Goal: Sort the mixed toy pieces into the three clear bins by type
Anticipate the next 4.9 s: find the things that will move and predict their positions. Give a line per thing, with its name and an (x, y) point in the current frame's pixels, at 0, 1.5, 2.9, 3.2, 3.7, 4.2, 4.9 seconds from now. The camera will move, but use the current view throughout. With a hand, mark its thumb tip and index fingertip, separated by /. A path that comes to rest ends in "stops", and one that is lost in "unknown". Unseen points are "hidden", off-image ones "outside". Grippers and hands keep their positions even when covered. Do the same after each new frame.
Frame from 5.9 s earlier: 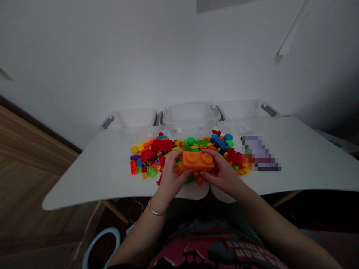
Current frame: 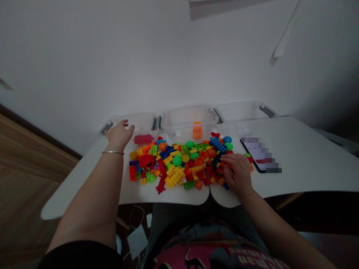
light blue toy chassis: (218, 144) (217, 143) (191, 165) (134, 129) (129, 124) (142, 141) (142, 141)
left hand: (135, 126)/(130, 123) (191, 170)/(191, 161) (189, 170)/(189, 159) (135, 133)/(125, 124) (130, 124)/(127, 119) (132, 128)/(134, 128) (176, 152)/(179, 146)
right hand: (226, 166)/(220, 161) (218, 148)/(222, 144) (203, 168)/(197, 160) (220, 168)/(215, 163) (225, 169)/(220, 166) (227, 167)/(222, 164) (227, 166)/(223, 162)

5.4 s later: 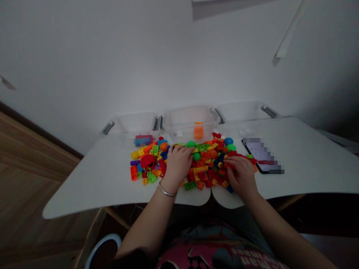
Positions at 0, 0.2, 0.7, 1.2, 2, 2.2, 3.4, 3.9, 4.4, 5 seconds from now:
small yellow toy wheel: hidden hidden (192, 150) (193, 148) (130, 113) (136, 117) (151, 139) stops
left hand: (191, 156)/(194, 151) (193, 155)/(192, 153) (193, 153)/(192, 152) (191, 151)/(194, 143) (131, 114)/(127, 113) (136, 119)/(134, 116) (142, 122)/(142, 119) (196, 164)/(198, 159) (206, 167)/(202, 160) (211, 165)/(204, 164)
right hand: (228, 167)/(224, 163) (228, 167)/(224, 163) (227, 170)/(223, 164) (217, 177)/(213, 169) (221, 172)/(215, 167) stops

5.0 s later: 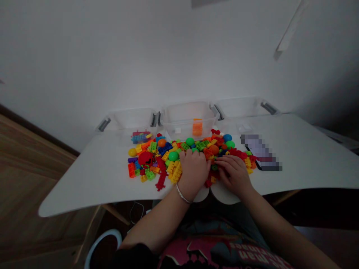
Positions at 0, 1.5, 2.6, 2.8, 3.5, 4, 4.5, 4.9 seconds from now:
orange toy chassis: (204, 160) (126, 106) (145, 132) stops
yellow toy chassis: (203, 165) (203, 165) (203, 165) (203, 165) (203, 165) (205, 160) (203, 160) (191, 156)
left hand: (209, 161)/(202, 160) (131, 106)/(120, 97) (139, 115)/(136, 109) (153, 122)/(152, 113) (201, 172)/(203, 164) (196, 167)/(198, 160) (194, 164)/(196, 158) (187, 160)/(186, 151)

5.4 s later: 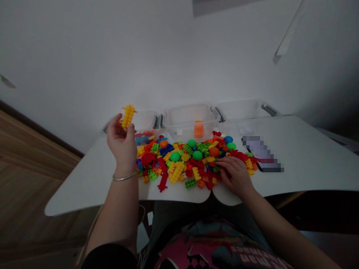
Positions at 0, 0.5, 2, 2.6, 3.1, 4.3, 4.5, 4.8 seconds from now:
yellow toy chassis: (128, 117) (141, 120) (152, 137) (152, 137) (152, 137) hidden hidden hidden
green piece with yellow wheel: hidden hidden (203, 148) (202, 148) (201, 148) (141, 122) (144, 125) (147, 135)
left hand: (133, 125)/(121, 115) (143, 122)/(138, 120) (202, 157)/(205, 145) (201, 154)/(200, 149) (201, 151)/(201, 146) (142, 124)/(138, 123) (145, 125)/(140, 127) (143, 127)/(141, 131)

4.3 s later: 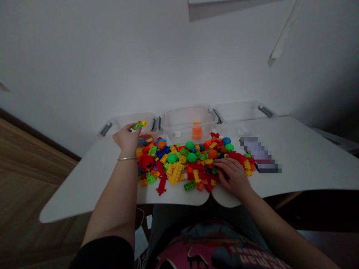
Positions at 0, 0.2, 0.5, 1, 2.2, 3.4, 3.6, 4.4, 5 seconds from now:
green piece with yellow wheel: (139, 126) (142, 128) (145, 138) (145, 138) (145, 138) (145, 138) hidden hidden hidden
dark blue chassis with yellow wheels: (220, 155) (220, 155) (220, 155) (220, 155) (217, 161) (185, 151) (142, 132) (141, 128) hidden
left hand: (139, 127)/(136, 126) (143, 128)/(138, 130) (141, 130)/(139, 134) (168, 137)/(168, 129) (205, 163)/(205, 163) (183, 156)/(181, 151) (145, 139)/(134, 136) (139, 128)/(136, 125) (148, 128)/(145, 136)
right hand: (220, 171)/(213, 164) (220, 171)/(213, 164) (220, 171)/(213, 164) (221, 171)/(217, 159) (223, 166)/(221, 160) (220, 169)/(216, 160) stops

